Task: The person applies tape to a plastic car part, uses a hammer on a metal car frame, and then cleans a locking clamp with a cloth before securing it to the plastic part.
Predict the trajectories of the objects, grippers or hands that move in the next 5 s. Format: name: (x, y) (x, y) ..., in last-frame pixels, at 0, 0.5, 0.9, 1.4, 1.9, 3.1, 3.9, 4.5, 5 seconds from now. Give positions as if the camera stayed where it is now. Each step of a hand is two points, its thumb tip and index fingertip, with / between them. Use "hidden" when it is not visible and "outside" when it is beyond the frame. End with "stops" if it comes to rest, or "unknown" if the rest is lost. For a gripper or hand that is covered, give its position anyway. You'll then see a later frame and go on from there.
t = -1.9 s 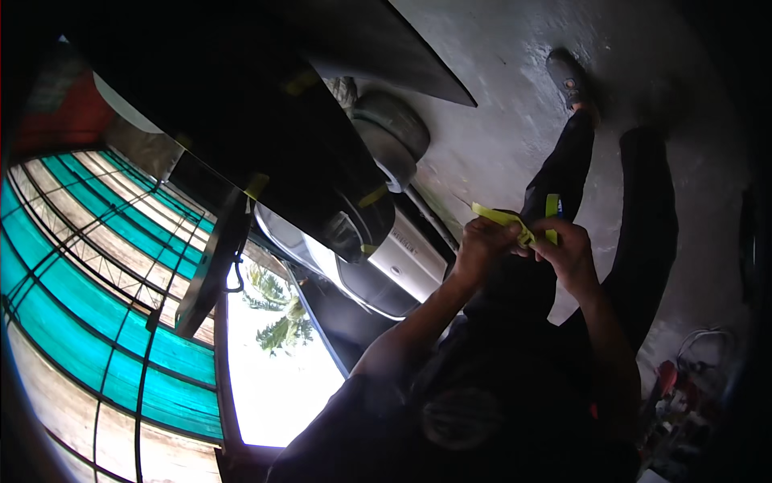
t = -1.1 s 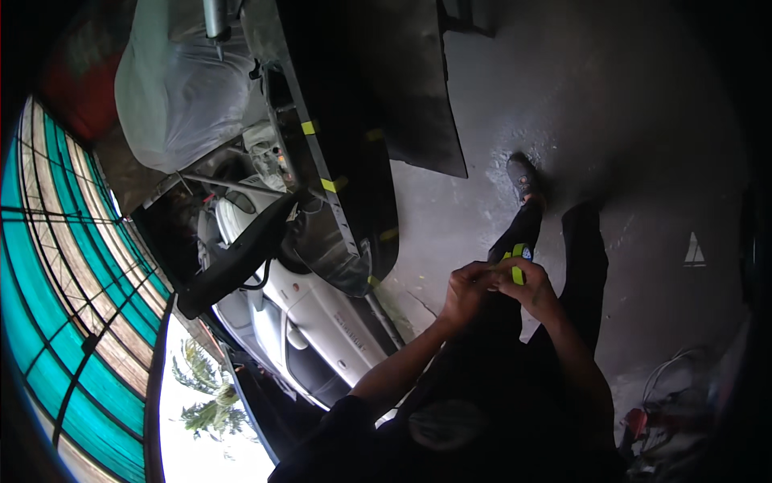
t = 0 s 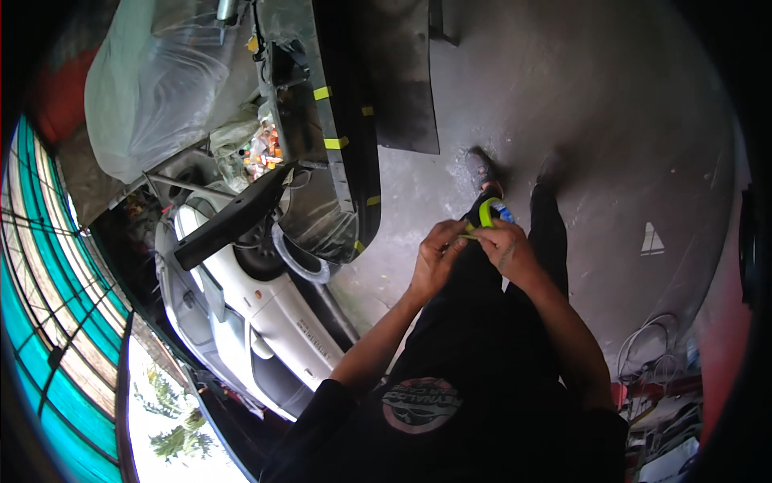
roll of neon yellow tape: (495, 215) (490, 217) (516, 191) (536, 192) (523, 231) (485, 268) (475, 217) (480, 216) (474, 205)
crumpled yellow tape scrap: (468, 232) (487, 194) (479, 155) (486, 169) hidden (510, 173) stops
left hand: (461, 235)/(457, 214) (461, 232)/(463, 211) (448, 221)/(444, 196) (473, 222)/(471, 206) (500, 231)/(496, 200) (484, 270)/(486, 249) (368, 135)/(348, 136) (369, 133)/(360, 134) (371, 135)/(354, 131)
right hand: (484, 231)/(477, 225) (476, 228)/(474, 219) (494, 211)/(487, 199) (520, 208)/(523, 175) (535, 259)/(517, 223) (507, 275)/(497, 249) (469, 215)/(472, 195) (474, 215)/(478, 196) (474, 184)/(472, 163)

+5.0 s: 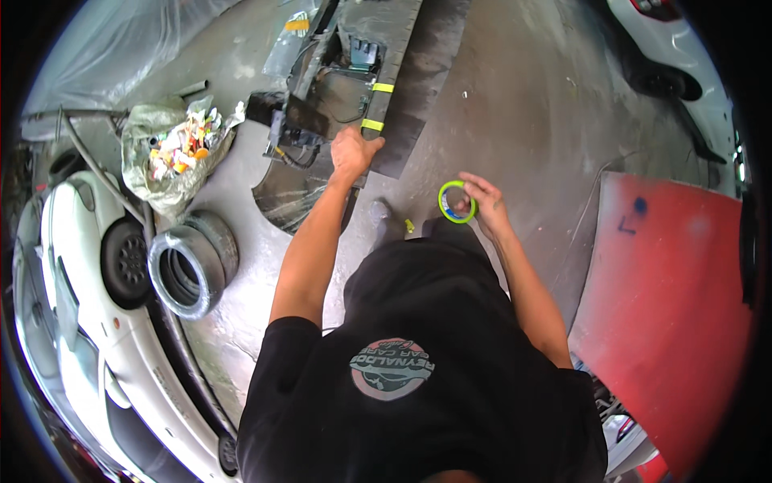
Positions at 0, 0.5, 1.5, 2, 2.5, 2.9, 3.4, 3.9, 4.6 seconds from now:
roll of neon yellow tape: (457, 202) (377, 153) (348, 50) (445, 115) (442, 127) (433, 123) (410, 134) (418, 144) (488, 150)
bunch of yellow tape strips: (373, 124) (373, 124) (323, 82) (431, 120) (421, 133) (410, 126) (398, 130) (414, 136) (500, 133)
left hand: (384, 139)/(361, 134) (378, 144)/(356, 142) (385, 161)/(363, 151) (371, 103)/(374, 106) (375, 99)/(377, 102) (382, 93)/(382, 95) (396, 130)/(394, 106) (412, 122)/(397, 102) (499, 122)/(500, 124)
right hand: (466, 184)/(459, 175) (378, 136)/(370, 128) (325, 62)/(329, 62) (433, 90)/(436, 99) (426, 107)/(428, 112) (418, 91)/(418, 106) (402, 110)/(403, 116) (422, 119)/(421, 125) (514, 128)/(507, 129)

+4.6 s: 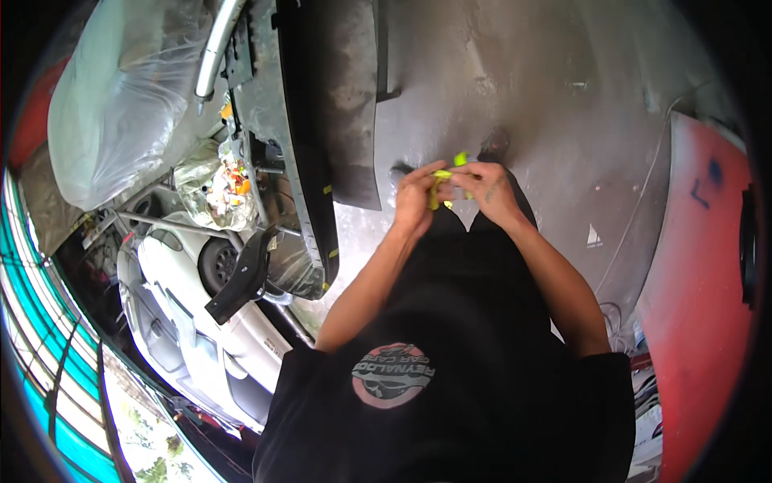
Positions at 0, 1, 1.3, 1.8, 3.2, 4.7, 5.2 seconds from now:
roll of neon yellow tape: (462, 169) outside hidden hidden outside stops
bunch of yellow tape strips: (439, 182) outside outside hidden outside hidden hidden
left hand: (436, 167)/(445, 161) outside outside unknown
right hand: (455, 173)/(452, 169) outside unknown

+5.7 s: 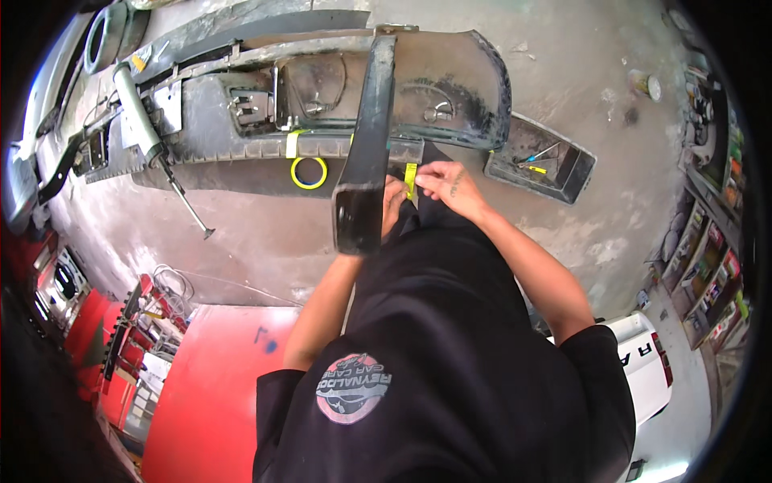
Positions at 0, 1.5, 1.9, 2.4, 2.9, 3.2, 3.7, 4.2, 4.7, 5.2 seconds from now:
bunch of yellow tape strips: (410, 185) (307, 211) (302, 189) (308, 182) (308, 180) (306, 180) (306, 179) (304, 179) (291, 186) (282, 184)
left hand: (400, 192)/(401, 187) (299, 198)/(299, 194) (292, 174)/(295, 172) (291, 165)/(291, 165) (291, 164)/(292, 161) (290, 165)/(290, 164) (290, 167)/(291, 162) (290, 166)/(292, 162) (284, 178)/(285, 175) (270, 174)/(273, 171)
right hand: (418, 175)/(417, 176) (317, 115)/(313, 111) (310, 133)/(309, 130) (314, 134)/(313, 135) (310, 133)/(316, 134) (309, 130)/(315, 133) (310, 128)/(314, 132) (306, 115)/(312, 120) (298, 87)/(298, 95) (295, 111)/(295, 120)

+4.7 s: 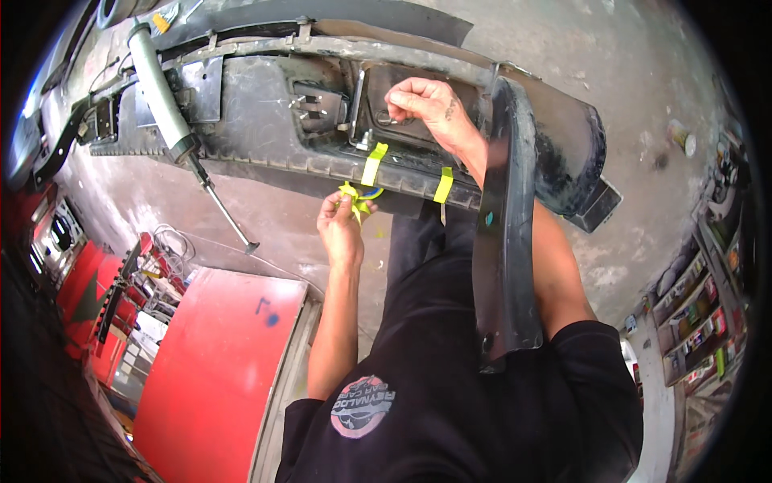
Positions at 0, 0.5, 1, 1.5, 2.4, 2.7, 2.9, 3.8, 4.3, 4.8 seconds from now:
bunch of yellow tape strips: (356, 202) (352, 204) (368, 185) (362, 183) (364, 183) (365, 183) (366, 185) (371, 175) (365, 207) (362, 217)
left hand: (349, 191)/(350, 188) (340, 190)/(342, 185) (364, 169)/(366, 163) (353, 177)/(352, 169) (354, 175)/(353, 161) (354, 175)/(354, 164) (353, 175)/(353, 163) (373, 175)/(374, 166) (358, 197)/(360, 189) (352, 209)/(357, 202)
right hand: (393, 99)/(388, 105) (384, 127)/(379, 135) (390, 123)/(385, 118) (380, 150)/(381, 149) (380, 144)/(383, 142) (383, 147)/(386, 144) (384, 148)/(387, 149) (422, 234)/(417, 220) (461, 156)/(461, 140) (460, 159)/(452, 149)

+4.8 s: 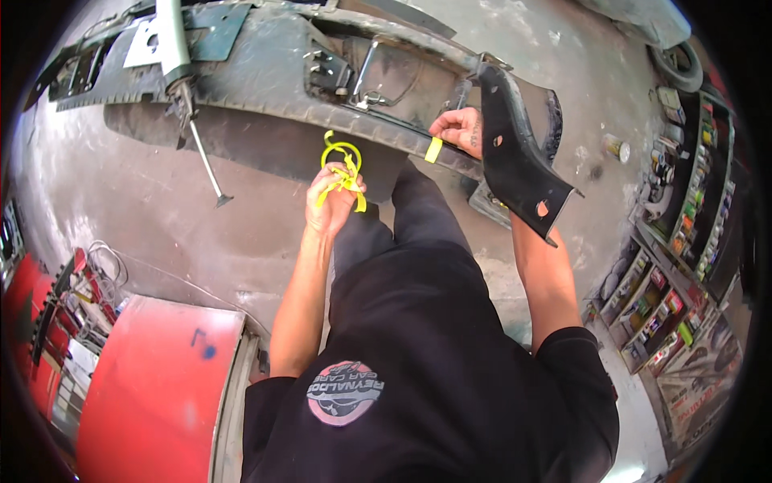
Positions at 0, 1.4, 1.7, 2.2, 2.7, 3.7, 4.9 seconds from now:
bunch of yellow tape strips: (346, 182) (387, 181) (381, 183) (379, 186) (375, 141) hidden (364, 114)
left hand: (336, 174)/(342, 167) (382, 169)/(383, 163) (376, 171)/(377, 166) (374, 179)/(375, 174) (368, 142)/(370, 135) (334, 122)/(339, 113) (366, 115)/(365, 113)
right hand: (441, 133)/(431, 127) (436, 135)/(430, 139) (435, 132)/(423, 130) (449, 186)/(445, 175) (417, 150)/(415, 143) (414, 131)/(403, 125) (414, 122)/(409, 116)

